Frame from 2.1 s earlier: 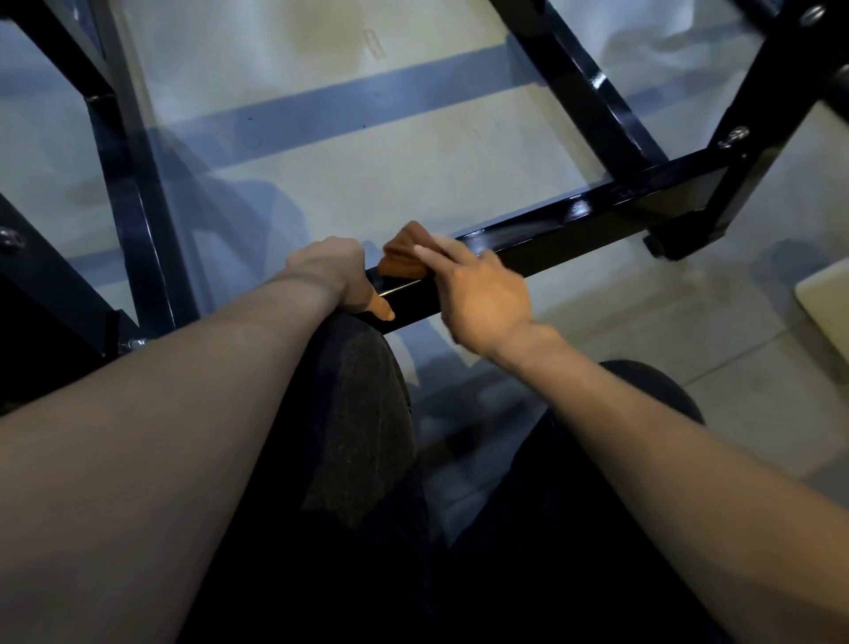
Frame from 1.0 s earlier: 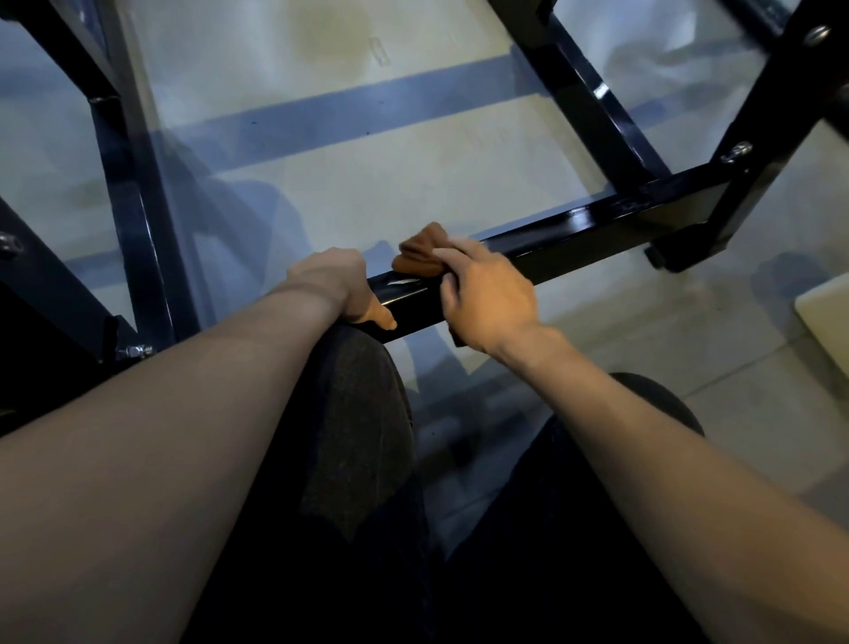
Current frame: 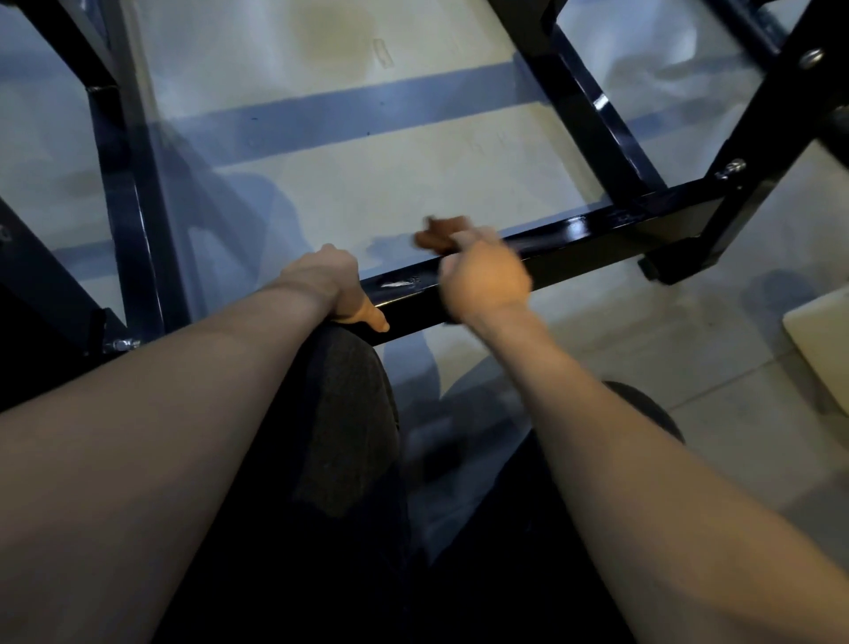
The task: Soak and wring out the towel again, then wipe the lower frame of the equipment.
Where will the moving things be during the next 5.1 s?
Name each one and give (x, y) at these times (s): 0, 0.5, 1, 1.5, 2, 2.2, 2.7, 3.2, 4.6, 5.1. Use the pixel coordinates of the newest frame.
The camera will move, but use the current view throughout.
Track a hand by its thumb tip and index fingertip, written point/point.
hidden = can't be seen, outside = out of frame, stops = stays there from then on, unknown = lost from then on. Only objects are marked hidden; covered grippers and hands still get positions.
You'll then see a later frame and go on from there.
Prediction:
brown towel: (446, 239) (491, 229) (524, 222) (482, 235) (436, 255) (467, 246) (517, 230) (530, 210) (493, 229) (525, 238)
left hand: (395, 325)/(341, 291) (357, 343)/(333, 317) (342, 343)/(321, 326) (302, 336)/(293, 330) (308, 349)/(292, 331) (334, 336)/(292, 321) (391, 222)/(384, 240) (446, 206)/(438, 233) (479, 226)/(485, 221) (473, 205)/(482, 215)
right hand: (464, 257)/(458, 241) (502, 247)/(500, 234) (531, 247)/(529, 232) (488, 259)/(483, 232) (444, 279)/(432, 247) (478, 279)/(476, 245) (518, 256)/(520, 231) (533, 204)/(511, 206) (489, 229)/(500, 189) (522, 200)/(528, 211)

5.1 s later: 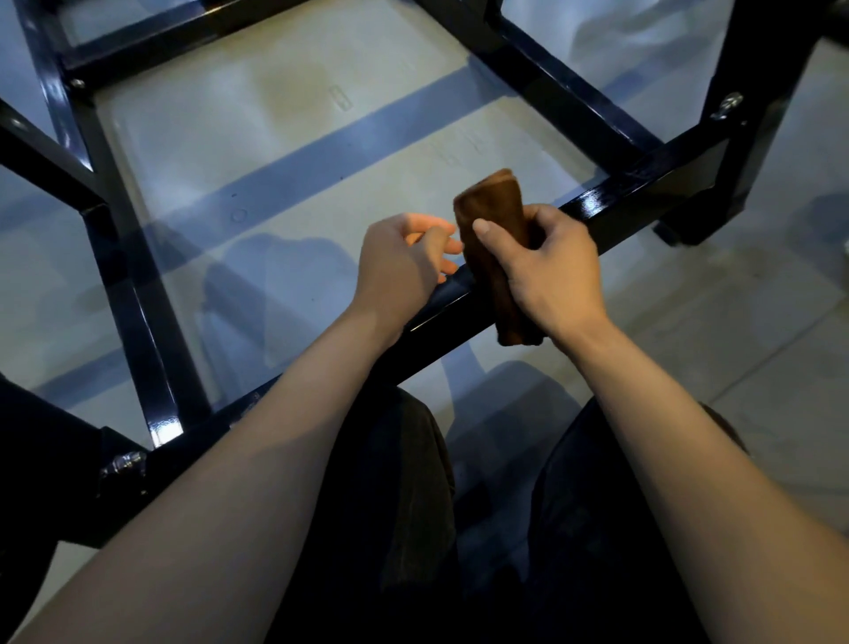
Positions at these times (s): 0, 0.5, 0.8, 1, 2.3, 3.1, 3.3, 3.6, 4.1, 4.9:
brown towel: (499, 252) (468, 247) (452, 242) (550, 216) (417, 290) (400, 300) (506, 231) (423, 279) (495, 237) (505, 231)
left hand: (436, 231)/(449, 238) (455, 223)/(463, 235) (431, 225)/(445, 224) (435, 270)/(417, 268) (419, 355)/(386, 326) (419, 356)/(387, 325) (421, 358)/(387, 328) (424, 354)/(388, 326) (437, 340)/(410, 306) (498, 290)/(460, 285)
right hand: (483, 214)/(495, 223) (446, 250)/(458, 235) (443, 245)/(474, 200) (542, 221)/(555, 207) (427, 293)/(418, 266) (417, 293)/(404, 274) (513, 235)/(511, 225) (434, 286)/(423, 259) (502, 244)/(490, 217) (522, 233)/(524, 216)

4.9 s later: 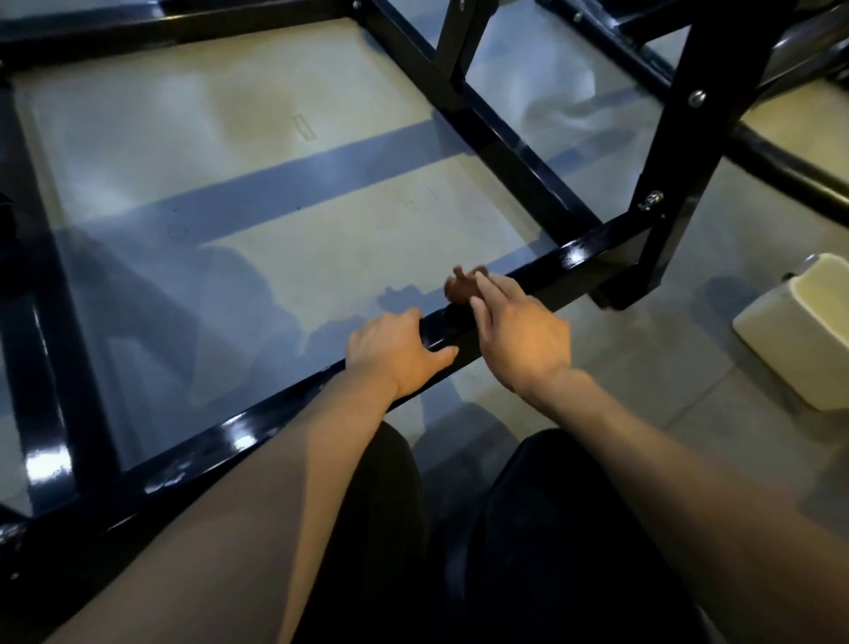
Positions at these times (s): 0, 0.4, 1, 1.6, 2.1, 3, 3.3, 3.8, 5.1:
brown towel: (466, 288) (531, 252) (467, 288) (477, 283) (511, 267) (422, 310) (345, 348) (285, 386) (172, 450)
left hand: (455, 344)/(418, 335) (458, 341)/(420, 328) (457, 341)/(420, 330) (457, 340)/(417, 329) (456, 344)/(412, 334) (356, 394)/(302, 351) (243, 490)/(197, 442) (157, 508)/(145, 469) (58, 583)/(3, 589)
right hand: (482, 293)/(483, 276) (540, 254)/(547, 240) (487, 287)/(485, 264) (487, 283)/(481, 260) (518, 273)/(515, 250) (437, 317)/(437, 302) (358, 356)/(365, 329) (295, 396)/(304, 365) (190, 477)/(177, 429)

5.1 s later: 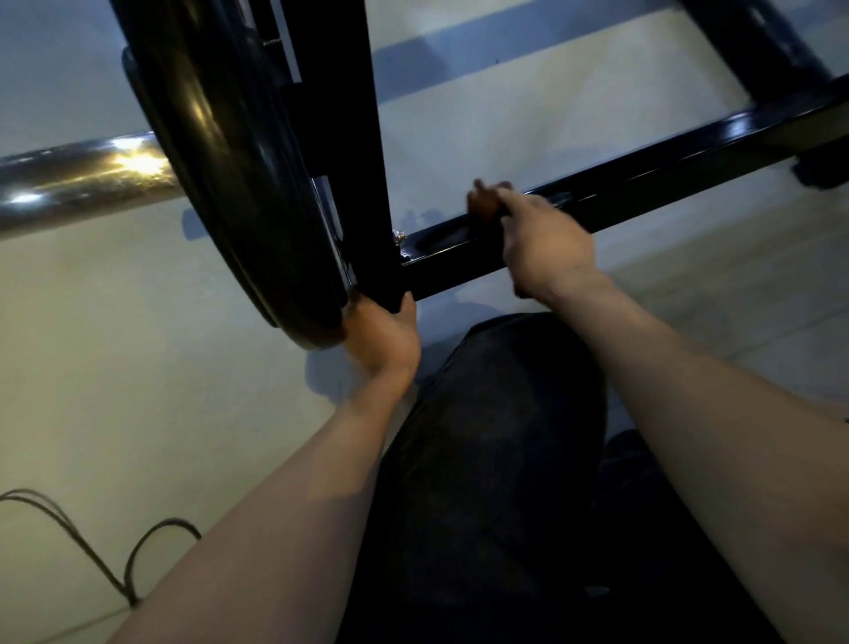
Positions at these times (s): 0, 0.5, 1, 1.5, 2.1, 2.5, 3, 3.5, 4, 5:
brown towel: (488, 204) (554, 179) (567, 172) (531, 180) (619, 218) (596, 233) (574, 195) (541, 207) (540, 189) (504, 193)
left hand: (403, 287)/(364, 289) (405, 286)/(358, 287) (407, 286)/(362, 289) (411, 289)/(359, 290) (605, 155)/(606, 195) (583, 195)/(577, 194) (579, 203)/(593, 205) (555, 177)/(556, 199) (429, 288)/(377, 297) (403, 287)/(364, 283)
right hand: (502, 224)/(489, 191) (562, 193)/(543, 173) (581, 189)/(571, 166) (539, 200)/(522, 184) (640, 167)/(603, 154) (623, 184)/(593, 214) (577, 199)/(559, 182) (538, 220)/(540, 199) (536, 196)/(553, 183) (510, 207)/(514, 194)

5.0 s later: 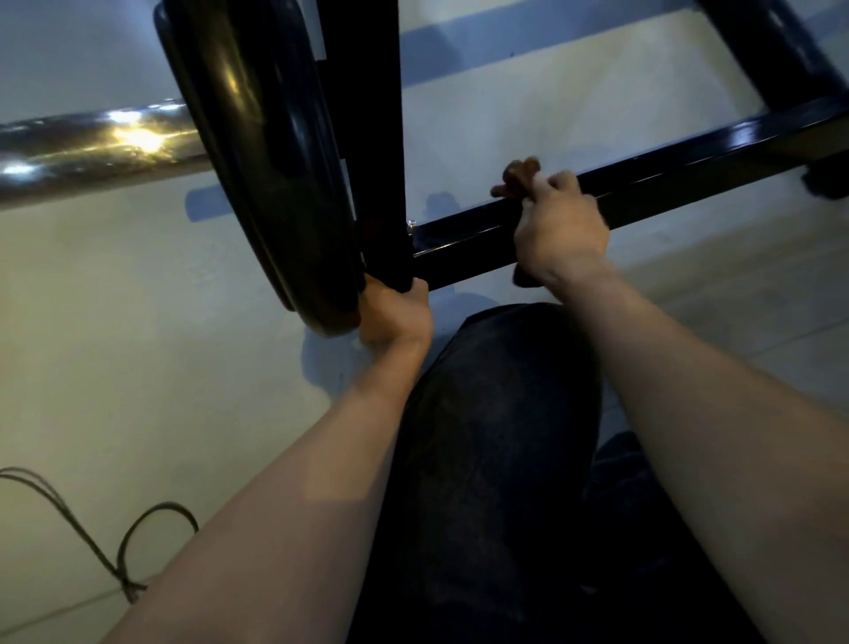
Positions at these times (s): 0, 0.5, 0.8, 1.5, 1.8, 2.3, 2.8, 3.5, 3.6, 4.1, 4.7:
brown towel: (520, 187) (550, 180) (487, 208) (519, 186) (444, 213) (456, 209) (435, 213) (620, 154) (628, 150) (668, 134) (688, 132)
left hand: (413, 278)/(373, 272) (416, 269)/(359, 265) (416, 268)/(356, 264) (417, 269)/(357, 264) (416, 270)/(361, 263) (419, 269)/(357, 261) (415, 283)/(369, 291) (522, 243)/(486, 212) (531, 240)/(487, 214) (591, 229)/(550, 199) (684, 184)/(653, 167)
right hand: (526, 201)/(530, 188) (559, 198)/(564, 192) (499, 236)/(488, 198) (530, 196)/(533, 196) (450, 225)/(444, 211) (475, 223)/(463, 201) (451, 238)/(444, 201) (626, 171)/(627, 158) (634, 172)/(641, 161) (680, 150)/(677, 147) (704, 159)/(699, 131)

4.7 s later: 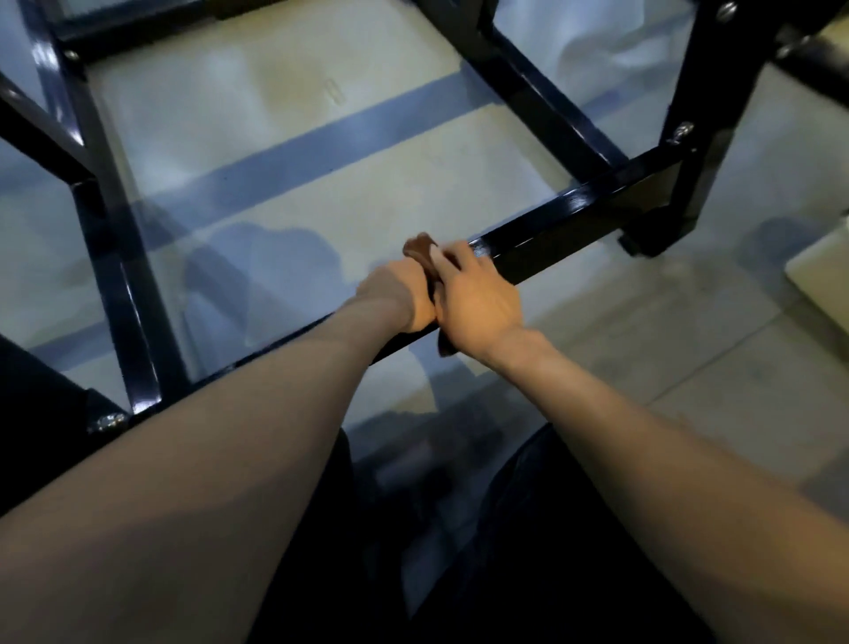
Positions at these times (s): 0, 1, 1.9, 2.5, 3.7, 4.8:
brown towel: (424, 256) (535, 202) (595, 163) (613, 160) (524, 200) (207, 382)
left hand: (437, 305)/(413, 287) (434, 310)/(408, 291) (436, 301)/(418, 285) (437, 300)/(426, 274) (349, 352)/(324, 328) (151, 323)/(174, 335)
right hand: (444, 280)/(440, 251) (558, 216)/(560, 189) (610, 180)/(606, 166) (631, 166)/(631, 152) (538, 212)/(537, 202) (191, 406)/(192, 385)

